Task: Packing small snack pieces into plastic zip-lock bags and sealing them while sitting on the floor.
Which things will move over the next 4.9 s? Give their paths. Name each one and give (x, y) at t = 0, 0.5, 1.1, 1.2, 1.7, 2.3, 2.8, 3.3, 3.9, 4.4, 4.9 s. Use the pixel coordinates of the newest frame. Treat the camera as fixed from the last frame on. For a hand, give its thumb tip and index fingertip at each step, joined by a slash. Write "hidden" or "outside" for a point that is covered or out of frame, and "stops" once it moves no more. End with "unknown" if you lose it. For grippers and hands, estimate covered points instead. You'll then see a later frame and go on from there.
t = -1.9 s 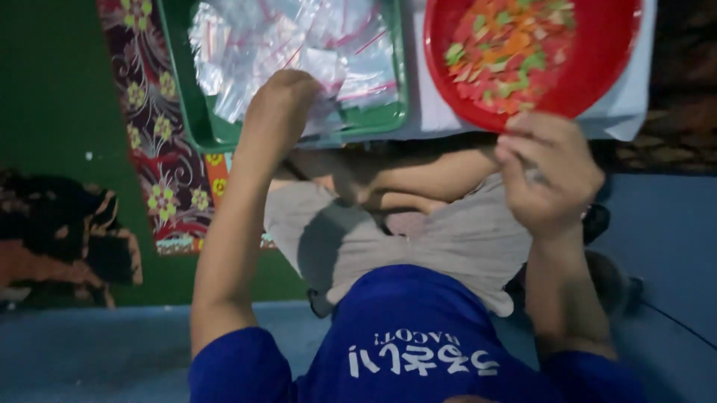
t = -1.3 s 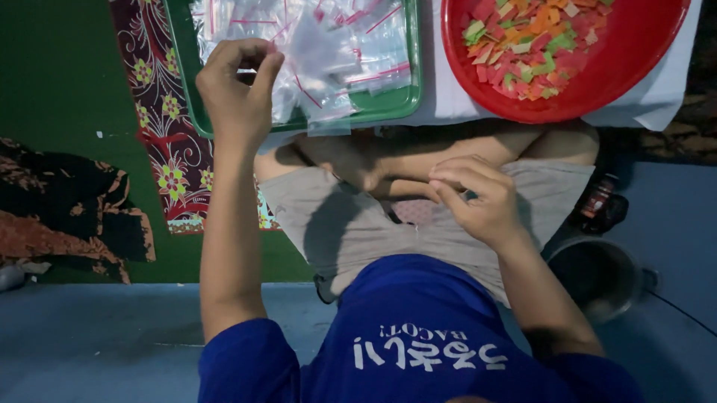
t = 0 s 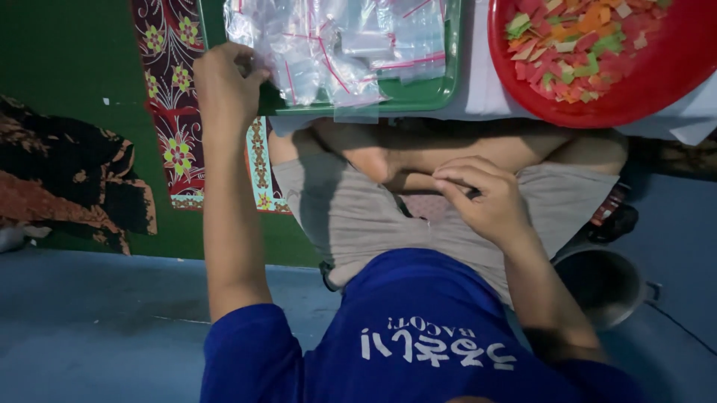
small clear zip-lock bag: hidden (234, 33) (237, 49) (245, 55) (381, 141) (443, 165) (444, 136) (446, 148) (457, 172) (468, 195) (524, 32)
left hand: (263, 76)/(250, 56) (227, 55)/(204, 19) (249, 26)/(204, 51) (236, 13)/(199, 43) (379, 120)/(337, 130) (427, 171)/(430, 156) (442, 165)/(440, 163) (442, 169)/(441, 170) (455, 165)/(451, 161) (464, 197)/(470, 182) (514, 59)/(518, 47)
right hand: (438, 186)/(438, 177) (441, 189)/(439, 176) (436, 191)/(435, 179) (437, 192)/(435, 179) (408, 204)/(428, 130) (451, 164)/(458, 151) (442, 172)/(464, 159) (453, 169)/(453, 164) (470, 164)/(479, 179) (487, 176)/(506, 184) (559, 46)/(578, 22)

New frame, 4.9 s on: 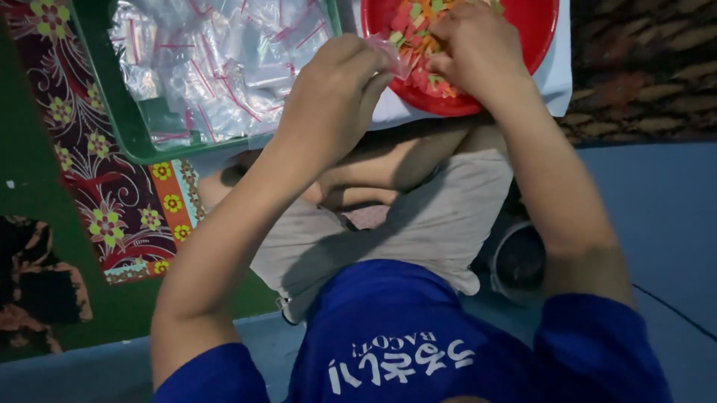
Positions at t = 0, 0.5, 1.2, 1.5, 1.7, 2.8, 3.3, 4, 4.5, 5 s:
small clear zip-lock bag: (387, 56) (400, 54) (415, 46) (414, 46) (419, 48) (435, 60) outside hidden hidden hidden
small clear zip-lock bag: hidden hidden hidden hidden hidden hidden hidden hidden (272, 100) (328, 107)
left hand: (387, 78)/(386, 69) (384, 69)/(394, 55) (402, 64)/(404, 24) (409, 60)/(402, 29) (412, 59)/(405, 50) (410, 59)/(409, 56) (312, 78)/(300, 35) (263, 84)/(263, 79) (258, 89)/(254, 67) (260, 86)/(239, 68)
right hand: (438, 60)/(445, 39) (455, 50)/(453, 42) (432, 38)/(437, 28) (439, 36)/(447, 26) (445, 37)/(461, 20) (418, 61)/(426, 68) outside (470, 38)/(484, 3) (357, 159)/(366, 87) (353, 91)/(358, 88)

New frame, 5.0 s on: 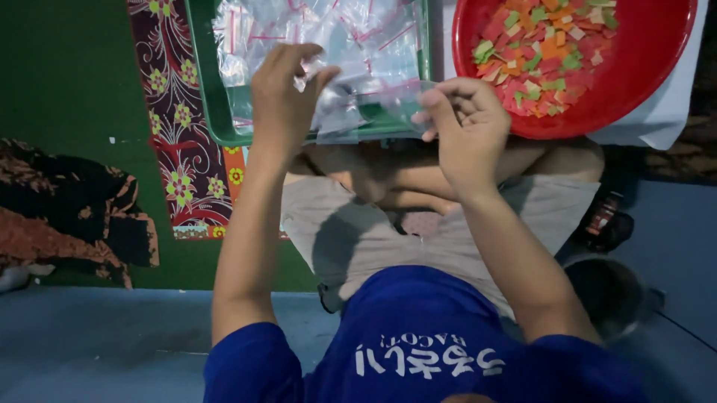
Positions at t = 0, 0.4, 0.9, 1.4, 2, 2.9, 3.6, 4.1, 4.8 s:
small clear zip-lock bag: (401, 103) (420, 144) (435, 179) (437, 180) (433, 200) (479, 51) (502, 32) (514, 31) (516, 35)
pinch of orange snack pieces: hidden hidden hidden hidden hidden hidden (555, 21) (534, 10) (533, 19)
left hand: (339, 74)/(325, 54) (418, 167)/(404, 128) (416, 189)/(414, 185) (430, 210)/(425, 204) (427, 211)/(422, 206) (450, 112)/(460, 107) (488, 41)/(498, 6) (506, 41)/(506, 11) (504, 43)/(506, 7)
right hand: (430, 90)/(435, 89) (453, 131)/(463, 127) (450, 188)/(463, 186) (436, 200)/(440, 195) (441, 204)/(457, 216) (522, 105)/(525, 104) (559, 35)/(553, 27) (545, 29)/(549, 13) (539, 29)/(544, 9)

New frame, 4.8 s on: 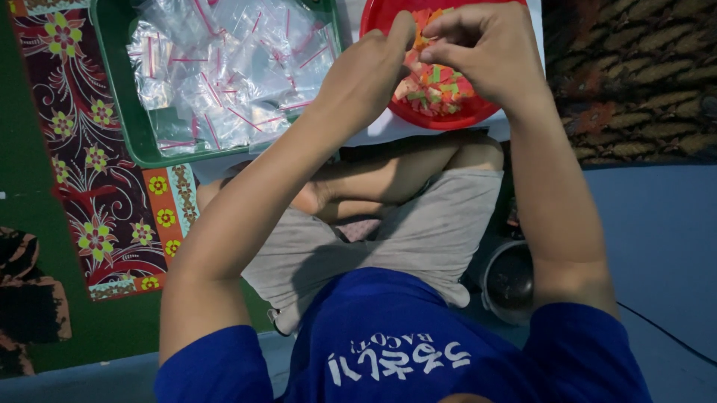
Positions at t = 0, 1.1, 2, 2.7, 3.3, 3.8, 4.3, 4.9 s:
small clear zip-lock bag: (412, 60) (431, 92) (433, 131) hidden hidden hidden hidden hidden
small clear zip-lock bag: hidden hidden hidden hidden (361, 165) (392, 171) (393, 168) (385, 161)
pinch of orange snack pieces: (422, 47) (459, 97) (423, 147) hidden hidden hidden hidden hidden
left hand: (405, 68)/(399, 39) (408, 97)/(412, 77) (343, 148)/(333, 125) (292, 61)/(287, 64) (369, 181)/(360, 150) (374, 179)/(368, 173) (375, 193)/(377, 183) (371, 186)/(371, 181)
right hand: (429, 55)/(429, 39) (419, 89)/(422, 84) (454, 106)/(459, 104) unknown

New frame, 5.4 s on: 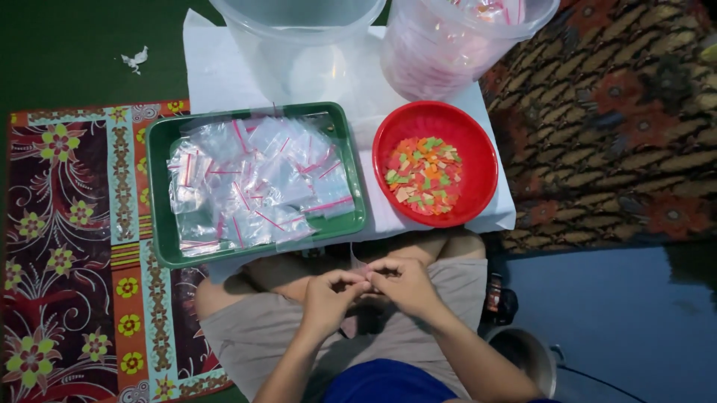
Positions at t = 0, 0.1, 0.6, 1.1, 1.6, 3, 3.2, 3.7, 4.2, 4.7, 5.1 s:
small clear zip-lock bag: (361, 269) (360, 267) (357, 265) (361, 282) (369, 284) (370, 182) (372, 185) (386, 189) (386, 191) (391, 194) (391, 203)
pinch of colorful snack pieces: hidden hidden hidden hidden hidden hidden (408, 181) (396, 176) (392, 183) hidden hidden
left hand: (363, 287)/(363, 286) (362, 287)/(363, 285) (365, 283)/(367, 280) (357, 291)/(360, 290) (370, 303)/(373, 301) (366, 192)/(365, 190) (367, 193)/(367, 190) (382, 196)/(378, 176) (381, 197)/(379, 175) (383, 198)/(382, 194) (377, 202)/(378, 197)
right hand: (372, 278)/(366, 273) (373, 277)/(365, 273) (371, 280)/(368, 274) (371, 292)/(375, 295) (373, 294)/(396, 299) (405, 193)/(404, 188) (412, 187)/(408, 183) (403, 178)/(400, 173) (395, 184)/(400, 181) (398, 207)/(413, 167) (398, 206)/(397, 196)

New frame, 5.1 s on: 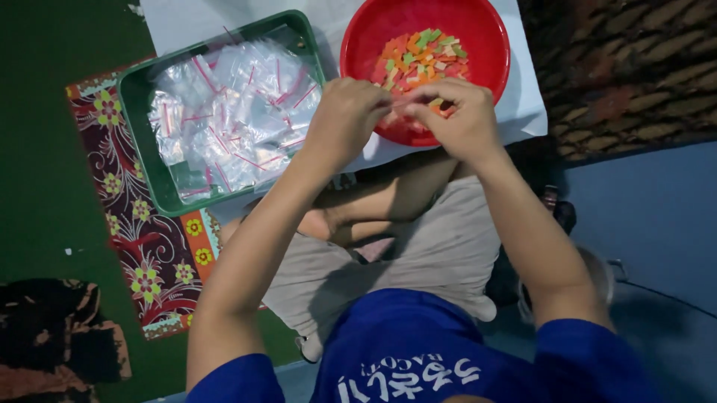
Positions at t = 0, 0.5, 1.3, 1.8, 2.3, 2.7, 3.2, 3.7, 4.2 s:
small clear zip-lock bag: hidden hidden hidden hidden (328, 146) (368, 230) (380, 240) (381, 218) (385, 214)
left hand: (386, 111)/(387, 104) (399, 113)/(401, 112) (308, 109)/(297, 79) (302, 111)/(303, 111) (310, 149)/(325, 163) (362, 232)/(356, 217) (373, 232)/(372, 228) (379, 226)/(378, 211) (381, 236)/(384, 232)
right hand: (412, 112)/(410, 100) (402, 115)/(409, 115) (694, 48)/(679, 17) unknown

